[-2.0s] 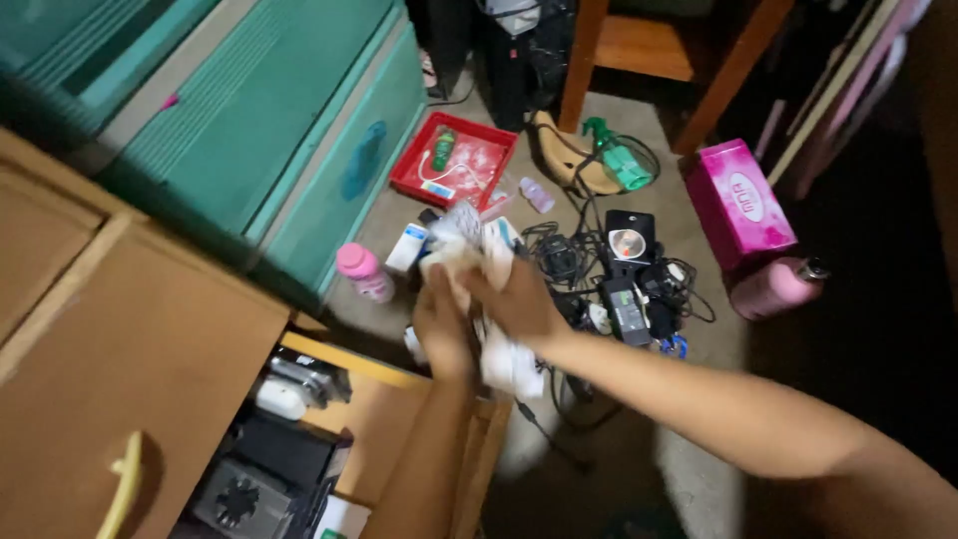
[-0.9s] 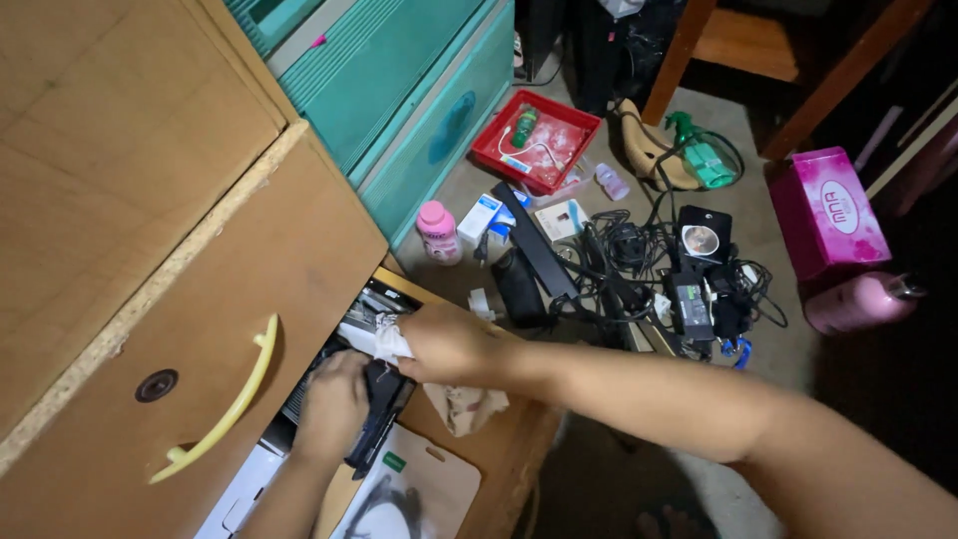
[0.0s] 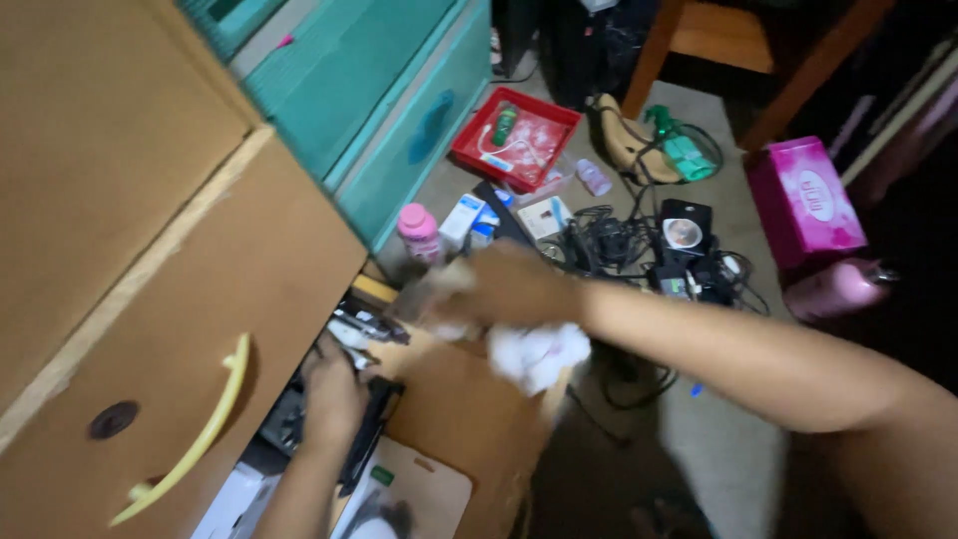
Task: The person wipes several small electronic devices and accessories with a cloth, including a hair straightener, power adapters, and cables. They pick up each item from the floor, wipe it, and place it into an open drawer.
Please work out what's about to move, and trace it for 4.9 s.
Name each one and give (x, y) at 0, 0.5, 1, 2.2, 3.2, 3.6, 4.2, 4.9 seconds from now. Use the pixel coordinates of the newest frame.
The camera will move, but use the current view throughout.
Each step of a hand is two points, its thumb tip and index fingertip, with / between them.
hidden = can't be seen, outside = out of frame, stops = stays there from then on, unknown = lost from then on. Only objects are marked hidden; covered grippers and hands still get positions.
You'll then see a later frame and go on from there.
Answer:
white patterned cloth: (509, 332) (720, 255) (684, 253) (705, 183) (635, 173) (552, 207) (571, 302) (656, 177)
black external hard drive with cable: (686, 228) (686, 228) (675, 213) (656, 186) (557, 236) (557, 283) (389, 138) (411, 350)
left hand: (375, 367)/(323, 329) (366, 361)/(352, 360) (511, 287)/(499, 267) (606, 265)/(564, 183) (512, 227)/(562, 223) (545, 237)/(567, 232) (416, 196)/(414, 130) (400, 377)/(395, 317)
right hand: (414, 317)/(460, 306) (722, 225)/(733, 232) (671, 209)/(702, 231) (654, 176)/(664, 108) (645, 140)/(657, 85) (575, 227)/(569, 189) (557, 309)/(570, 297) (647, 131)/(646, 139)

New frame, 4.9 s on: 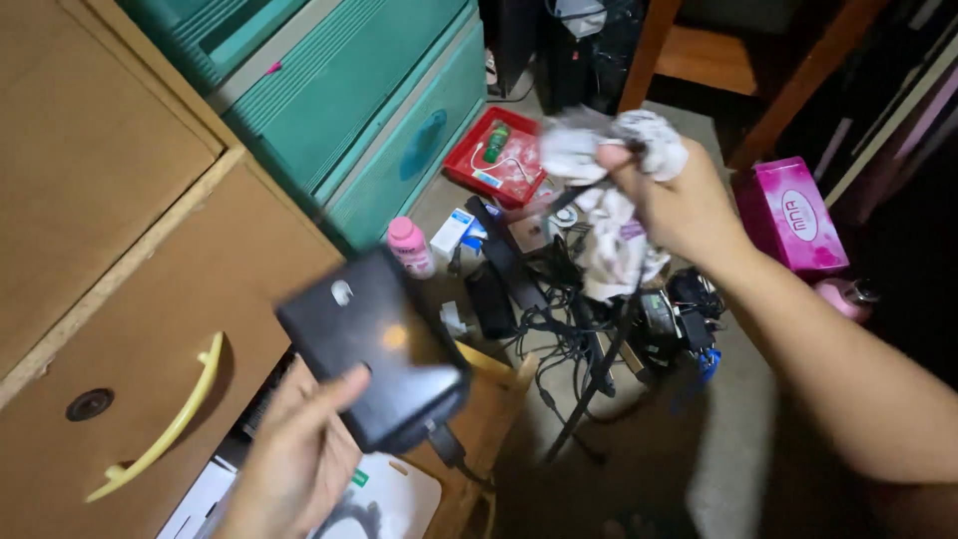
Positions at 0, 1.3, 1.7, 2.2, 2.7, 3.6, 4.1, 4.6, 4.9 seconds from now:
white patterned cloth: (614, 195) (521, 346) (514, 391) (549, 265) (644, 256) (528, 318) (553, 278) (568, 229) (541, 205)
black external hard drive with cable: (374, 352) (456, 441) (432, 418) (435, 405) (435, 405) (442, 379) (424, 401) stops
long black laptop battery: (504, 252) (504, 252) (504, 252) (504, 252) (504, 252) (493, 237) (503, 215) (511, 214) (550, 295)
left hand: (361, 376)/(365, 322) (434, 417)/(439, 410) (390, 379)/(407, 378) (455, 503)/(472, 487) (460, 494)/(463, 490) (450, 419)/(438, 414) (479, 265)/(467, 247) (491, 211)/(499, 225) (535, 233)/(543, 229)
right hand: (603, 152)/(606, 159) (457, 386)/(450, 373) (460, 393)/(461, 394) (511, 268)/(536, 254) (633, 261)/(651, 257) (515, 286)/(523, 265) (518, 270)/(518, 259) (563, 216)/(575, 185) (545, 201)/(539, 142)

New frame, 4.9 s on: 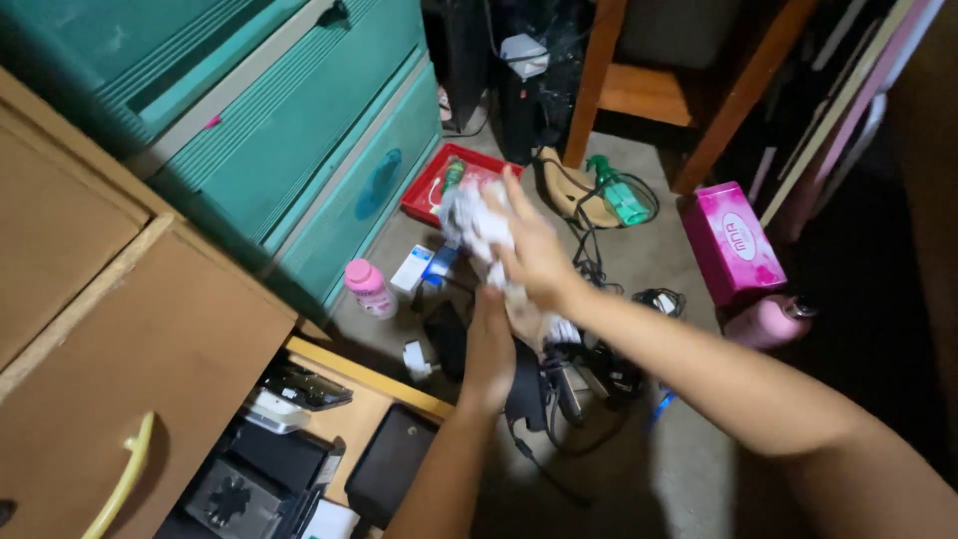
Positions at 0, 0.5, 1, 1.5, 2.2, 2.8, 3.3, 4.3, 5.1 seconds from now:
white patterned cloth: (491, 247) (496, 339) (495, 378) (517, 333) (504, 355) (466, 408) (541, 238) (630, 292) (662, 271)
long black laptop battery: (506, 337) (451, 253) (364, 296) (340, 502) (388, 410) (380, 395) (380, 407) (339, 383) (339, 383)
left hand: (486, 276)/(496, 268) (440, 272)/(458, 255) (438, 277)/(384, 283) (372, 478)/(370, 479) (383, 370)/(382, 374) (360, 383)/(366, 389) (468, 449)/(372, 390) (469, 353)/(462, 337) (463, 347)/(457, 330)
right hand: (494, 243)/(484, 186) (498, 349)/(487, 272) (485, 381)/(474, 325) (498, 315)/(518, 311) (478, 342)/(516, 345) (442, 409)/(456, 378) (526, 224)/(581, 235) (626, 282)/(651, 281) (662, 248)/(671, 226)

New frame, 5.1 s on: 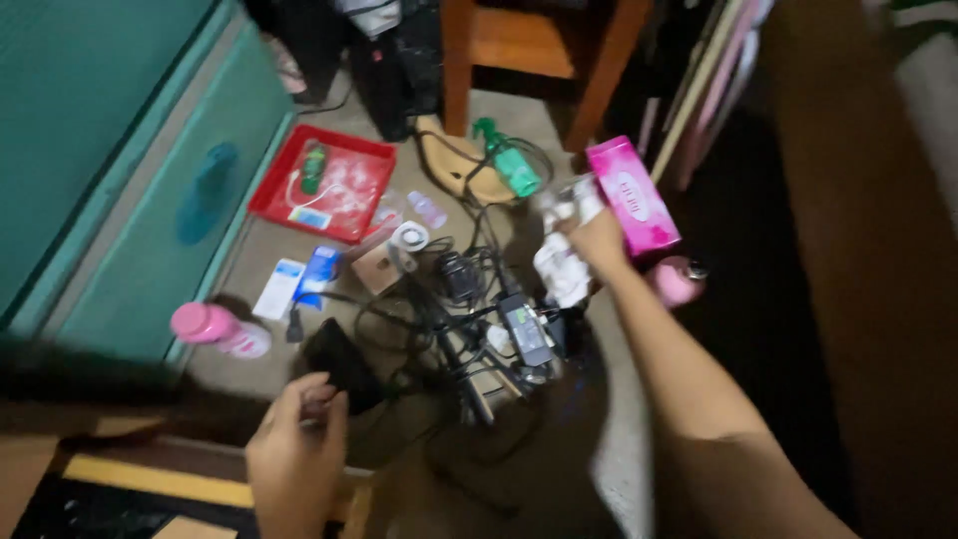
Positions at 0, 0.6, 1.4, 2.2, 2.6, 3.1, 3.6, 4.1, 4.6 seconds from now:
white patterned cloth: (563, 247) (594, 252) (561, 314) (521, 312) (377, 389) (220, 412) (205, 391) (359, 284) (383, 392)
small black power adapter: (561, 337) (561, 337) hidden (450, 330) (336, 428) (126, 437) (68, 511) outside (200, 523)
left hand: (336, 397)/(323, 379) (335, 396)/(321, 379) (335, 394)/(322, 378) (385, 383)/(379, 336) (296, 358)/(358, 397) (195, 402)/(161, 357) (148, 446)/(129, 414) outside (214, 501)/(188, 510)
right hand: (560, 223)/(567, 196) (588, 246)/(611, 234) (575, 333)/(581, 313) (489, 335)/(456, 282) (288, 366)/(322, 388) (182, 432)/(201, 450) (150, 359)/(179, 345) (323, 260)/(333, 218) (352, 401)/(380, 376)

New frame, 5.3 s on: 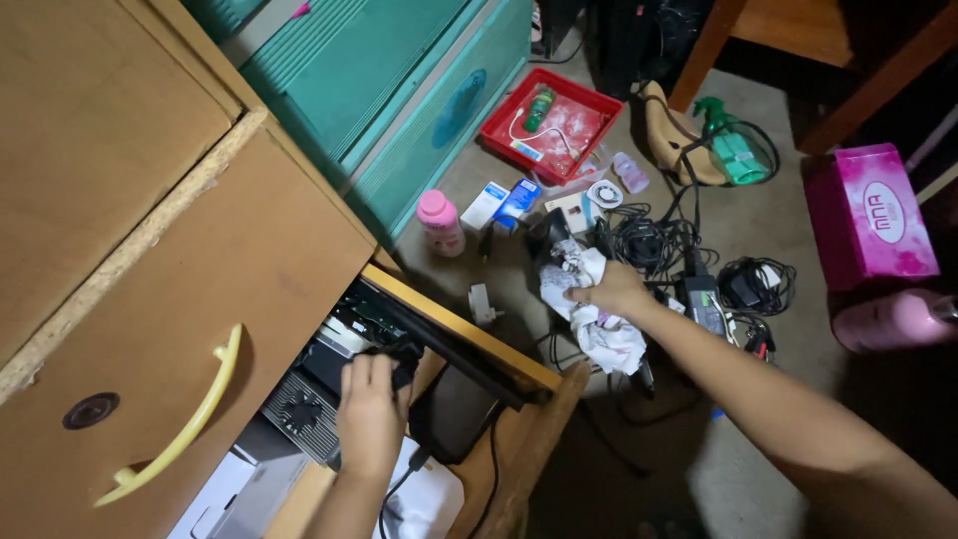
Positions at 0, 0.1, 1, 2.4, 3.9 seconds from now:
white patterned cloth: (593, 307) (598, 305) (579, 318) (500, 408) (359, 390)
small black power adapter: (389, 368) (396, 365) (432, 369) hidden hidden
black case with round gold emblem: (548, 240) (556, 233) (492, 226) (357, 367) (328, 411)
left hand: (406, 389)/(393, 372) (407, 386)/(398, 370) (520, 253)/(466, 230) (355, 375)/(301, 336) (340, 442)/(316, 418)
right hand: (565, 296)/(593, 293) (575, 294)/(592, 286) (548, 298)/(548, 250) (428, 445)/(444, 393) (363, 378)/(315, 348)

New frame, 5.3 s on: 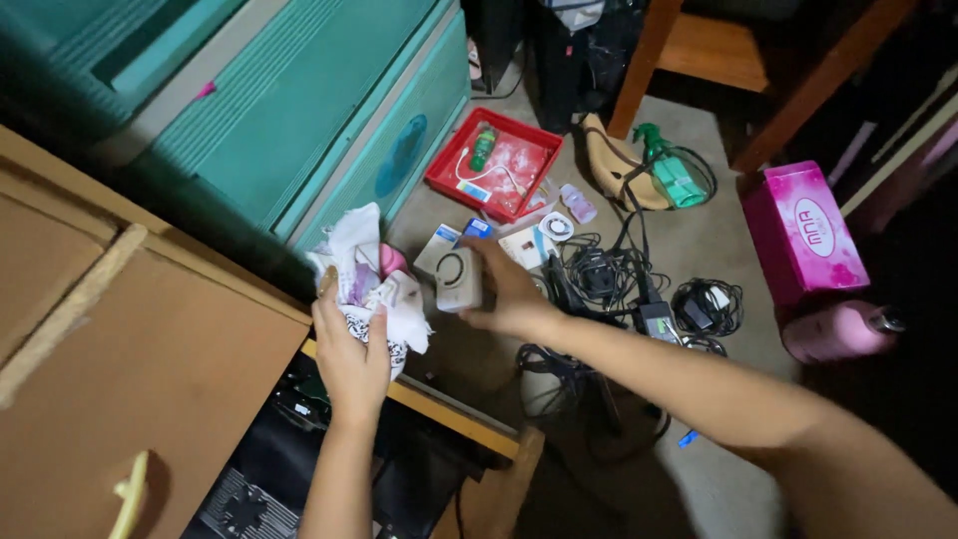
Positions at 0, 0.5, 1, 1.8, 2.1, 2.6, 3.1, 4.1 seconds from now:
white patterned cloth: (371, 292) (418, 320) (304, 366) (205, 482) (207, 467) (254, 455) (433, 365) (531, 343)
white plug adapter: (458, 280) (467, 341) (408, 377) hidden hidden hidden hidden hidden
black charger with coiled cable: (707, 307) (707, 307) (707, 307) (707, 307) (707, 307) (699, 302) (692, 297) (601, 393)
left hand: (376, 301)/(342, 274) (399, 291)/(399, 283) (302, 331)/(285, 294) (126, 490)/(180, 403) (153, 474)/(174, 404) (250, 448)/(242, 393) (415, 363)/(398, 331) (543, 360)/(518, 307)
right hand: (461, 322)/(458, 239) (449, 378)/(415, 289) (413, 415)/(382, 315) outside outside (620, 245)/(626, 225) (670, 320)/(695, 278) (573, 418)/(554, 356)

